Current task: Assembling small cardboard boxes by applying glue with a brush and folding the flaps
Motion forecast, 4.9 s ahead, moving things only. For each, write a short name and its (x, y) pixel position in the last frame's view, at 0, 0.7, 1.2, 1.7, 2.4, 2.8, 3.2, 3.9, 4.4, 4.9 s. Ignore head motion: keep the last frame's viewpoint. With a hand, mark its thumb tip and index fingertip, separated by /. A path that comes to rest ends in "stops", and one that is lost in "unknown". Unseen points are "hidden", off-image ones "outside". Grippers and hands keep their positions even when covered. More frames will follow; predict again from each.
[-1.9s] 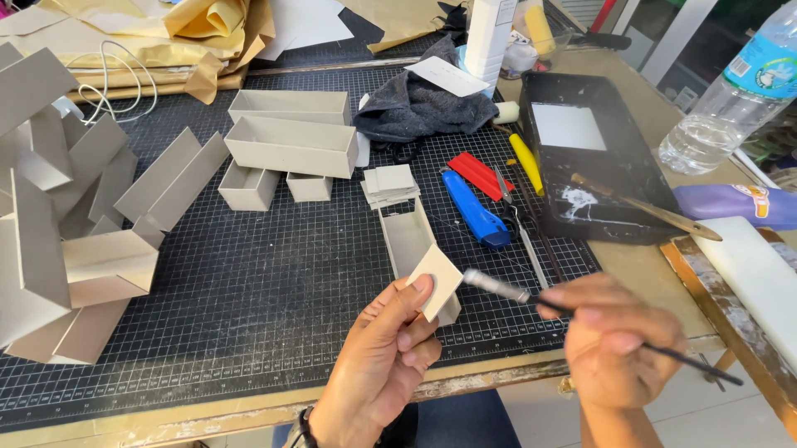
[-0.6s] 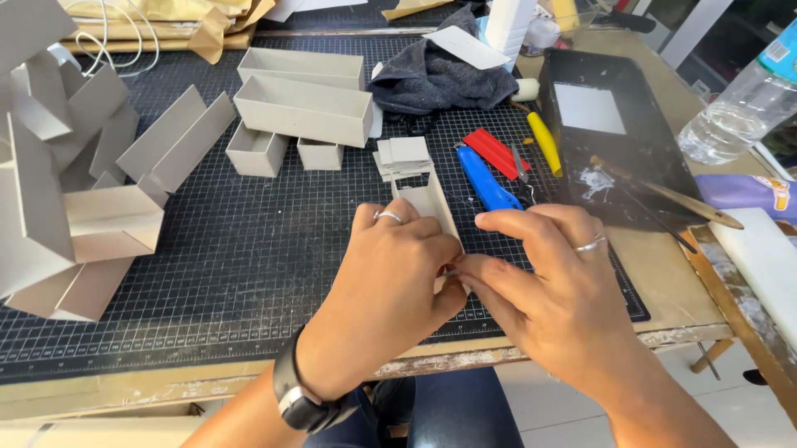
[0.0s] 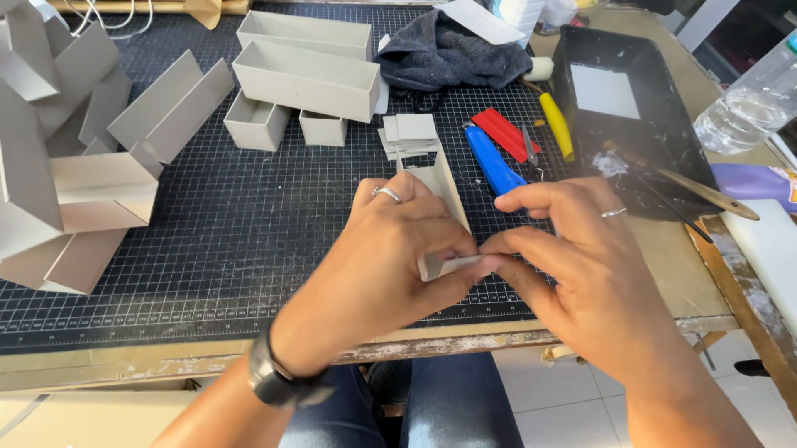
small square cardboard end piece: (458, 265) (449, 273) (445, 278) stops
left hand: (479, 271)/(470, 263) (430, 232)/(473, 240) stops
right hand: (488, 256)/(496, 249) (488, 257)/(472, 257) (476, 266)/(464, 268) (471, 267)/(461, 269) (472, 266)/(460, 267) (471, 264)/(460, 264) (471, 263)/(460, 264) (466, 263)/(461, 266) (471, 263)/(461, 260) (470, 266)/(462, 267)

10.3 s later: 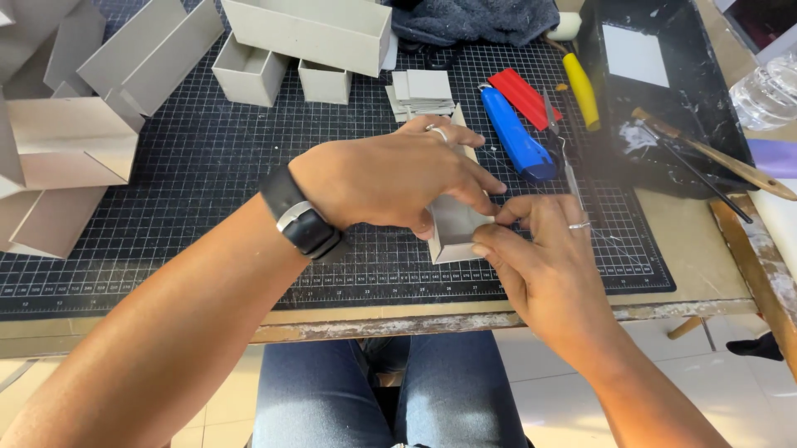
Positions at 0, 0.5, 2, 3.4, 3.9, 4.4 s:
small square cardboard end piece: (458, 253) (459, 253) (458, 253) (487, 310) hidden hidden
U-shaped cardboard box body: (451, 197) (454, 205) (453, 205) (461, 222) (462, 230) (461, 230)
left hand: (423, 237)/(489, 216) (424, 254)/(494, 221) (427, 250)/(491, 219) (475, 319)/(470, 303) (516, 329)/(473, 325) (511, 328)/(471, 327)
right hand: (486, 244)/(477, 239) (484, 244)/(477, 237) (480, 246)/(480, 239) (490, 324)/(500, 311) (501, 329)/(499, 325) (500, 328)/(498, 324)

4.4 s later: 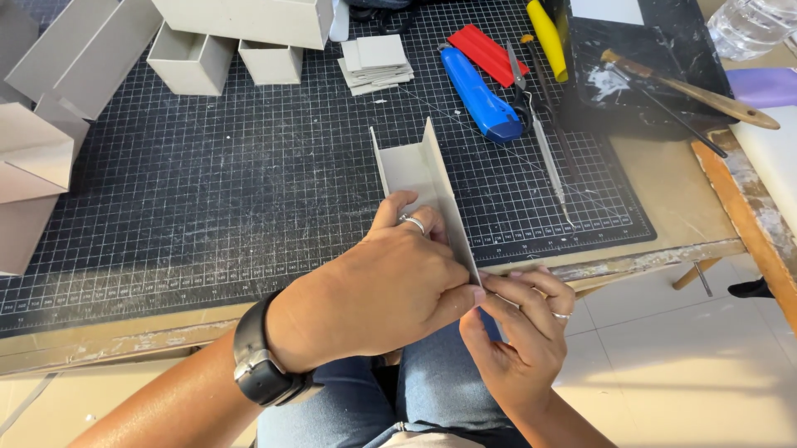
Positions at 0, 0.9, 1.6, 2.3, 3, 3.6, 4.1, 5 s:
small square cardboard end piece: hidden hidden (457, 294) hidden hidden (435, 300) (436, 264) (432, 246)
U-shaped cardboard box body: (425, 200) (425, 201) (419, 204) (411, 208) (407, 205) (406, 206) (406, 190) (406, 176)
left hand: (480, 296)/(443, 299) (480, 293)/(440, 302) (465, 293)/(430, 305) (472, 291)/(444, 301) (471, 292)/(433, 300) (465, 290)/(425, 292) (432, 267)/(439, 258) (423, 248)/(439, 240)
right hand: (475, 297)/(472, 293) (471, 299)/(469, 292) (458, 305)/(467, 288) (451, 313)/(463, 293) (440, 311)/(460, 292) (435, 308)/(460, 286) (465, 268)/(461, 253) (461, 239)/(455, 221)

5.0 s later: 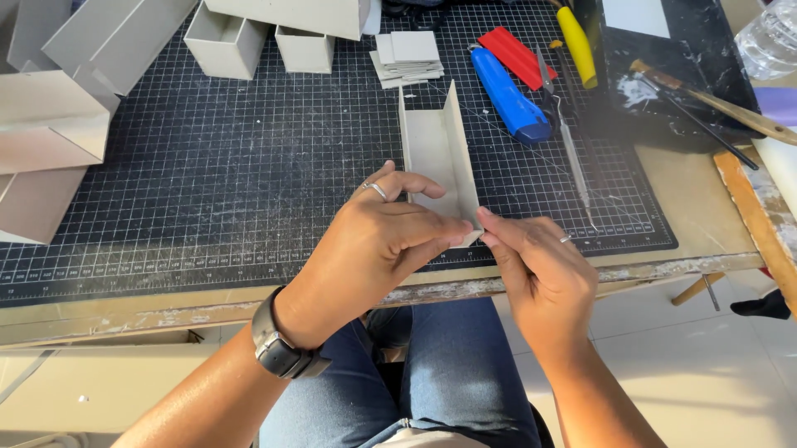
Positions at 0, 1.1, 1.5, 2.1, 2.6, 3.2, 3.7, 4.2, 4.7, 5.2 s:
small square cardboard end piece: (461, 240) (461, 240) (462, 239) (463, 239) (463, 240) (461, 242) (444, 240) (443, 241) stops
left hand: (454, 241)/(470, 235) (450, 245)/(469, 229) (451, 246)/(470, 232) (453, 249)/(472, 232) (455, 249)/(472, 232) (455, 250)/(474, 232) (426, 251)/(467, 204) (411, 226)/(432, 232) stops
right hand: (489, 235)/(485, 217) (490, 236)/(482, 215) (490, 236)/(482, 215) (489, 237)/(483, 213) (489, 236)/(489, 220) (483, 244)/(479, 232) stops

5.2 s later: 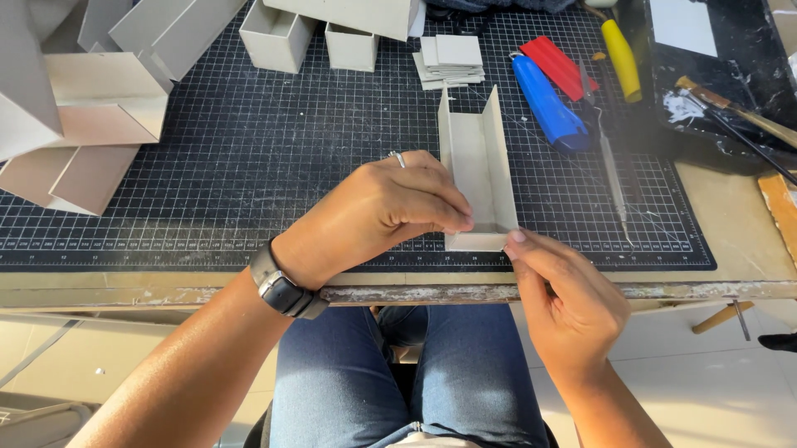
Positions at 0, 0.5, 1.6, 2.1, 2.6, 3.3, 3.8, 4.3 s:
left hand: (452, 227)/(468, 230) (456, 231)/(460, 229) (456, 234)/(461, 227) (451, 227)/(488, 235) (452, 233)/(488, 234) (446, 218)/(489, 232) (449, 222)/(484, 226) (455, 234)/(462, 226)
right hand: (517, 241)/(513, 241) (517, 242)/(514, 242) (512, 261)/(535, 229) (511, 263)/(531, 230) (511, 261)/(527, 230) (530, 261)/(512, 238) (523, 257)/(507, 239) (523, 254)/(506, 237)

